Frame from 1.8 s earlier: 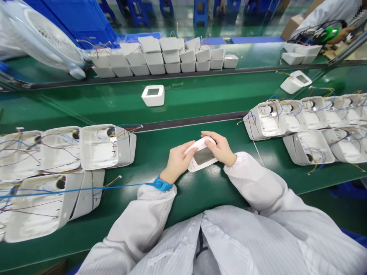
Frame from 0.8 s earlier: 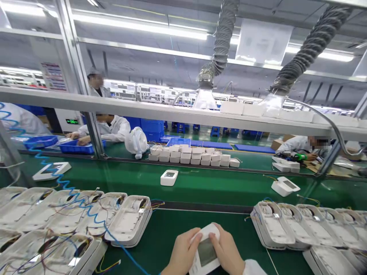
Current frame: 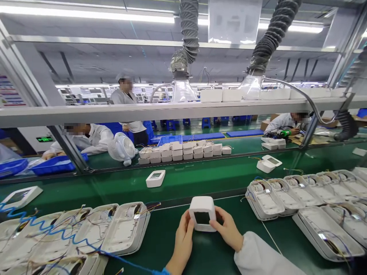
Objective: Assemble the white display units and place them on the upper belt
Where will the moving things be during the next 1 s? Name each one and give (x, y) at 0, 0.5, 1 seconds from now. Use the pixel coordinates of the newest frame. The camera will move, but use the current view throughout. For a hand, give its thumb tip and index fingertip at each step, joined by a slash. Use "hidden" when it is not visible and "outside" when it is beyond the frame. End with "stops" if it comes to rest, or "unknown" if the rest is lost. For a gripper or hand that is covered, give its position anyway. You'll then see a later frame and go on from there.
white display unit: (202, 214) (204, 229) (217, 204)
left hand: (191, 218)/(191, 209) (209, 235)/(197, 220) (202, 225)/(196, 210)
right hand: (209, 222)/(206, 211) (208, 234)/(204, 220) (222, 202)/(221, 203)

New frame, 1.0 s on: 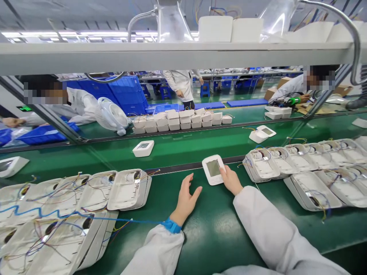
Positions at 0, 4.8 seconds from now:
white display unit: (214, 170) (174, 147)
left hand: (199, 187)/(193, 175) (205, 183)/(204, 179)
right hand: (219, 168)/(218, 168) (211, 171)/(210, 172)

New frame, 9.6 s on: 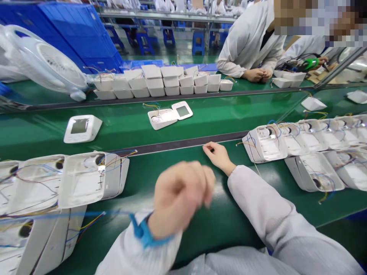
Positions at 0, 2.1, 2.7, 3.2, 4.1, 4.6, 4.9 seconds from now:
white base housing with wires: (162, 118) (162, 118) (220, 212) (206, 199) stops
white display front panel with circuit board: (182, 111) hidden (178, 172) (193, 191) (188, 189) (180, 196) (181, 190)
right hand: (205, 148)/(203, 149) (202, 149)/(201, 150) (218, 186)/(214, 174) (236, 240)/(231, 222) (201, 183)/(203, 181) (201, 181)/(203, 183) (200, 184)/(201, 187)

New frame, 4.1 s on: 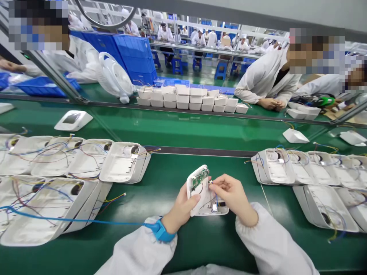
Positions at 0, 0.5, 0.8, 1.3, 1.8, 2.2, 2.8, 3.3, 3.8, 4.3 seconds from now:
left hand: (199, 196)/(202, 180) (190, 200)/(203, 181) (192, 196)/(200, 178) (200, 200)/(201, 184) (200, 200)/(201, 186) (198, 200)/(201, 188) (201, 200)/(207, 187) (201, 200)/(206, 188) (201, 201)/(207, 193) (181, 193)/(199, 176)
right hand: (210, 187)/(211, 186) (209, 185)/(211, 188) (209, 187)/(209, 191) (207, 189)/(208, 194) (207, 188)/(208, 193) (209, 187)/(209, 191) (208, 186)/(208, 191) (208, 185)/(209, 190) (209, 186)/(211, 190) (212, 190)/(212, 191)

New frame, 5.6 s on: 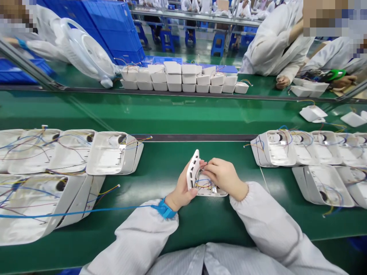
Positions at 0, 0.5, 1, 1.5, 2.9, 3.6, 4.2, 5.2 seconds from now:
white base housing with wires: (210, 186) (210, 186) (210, 186) (210, 186) (214, 187) (212, 181) (206, 181) (201, 174)
white display front panel with circuit board: (193, 170) (193, 169) (195, 168) (198, 169) (210, 182) (211, 178) (206, 181) (201, 172)
left hand: (196, 191)/(198, 161) (195, 191)/(198, 162) (197, 187)/(203, 164) (201, 188)/(204, 163) (207, 199)/(216, 170) (212, 190)/(210, 165) (202, 175)/(206, 168) (192, 165)/(196, 160)
right hand: (203, 171)/(204, 172) (203, 171)/(203, 172) (204, 171)/(203, 173) (203, 171)/(205, 174) (215, 174)/(209, 175) (209, 161)/(209, 155) (209, 165)/(208, 160) (209, 162)/(206, 152)

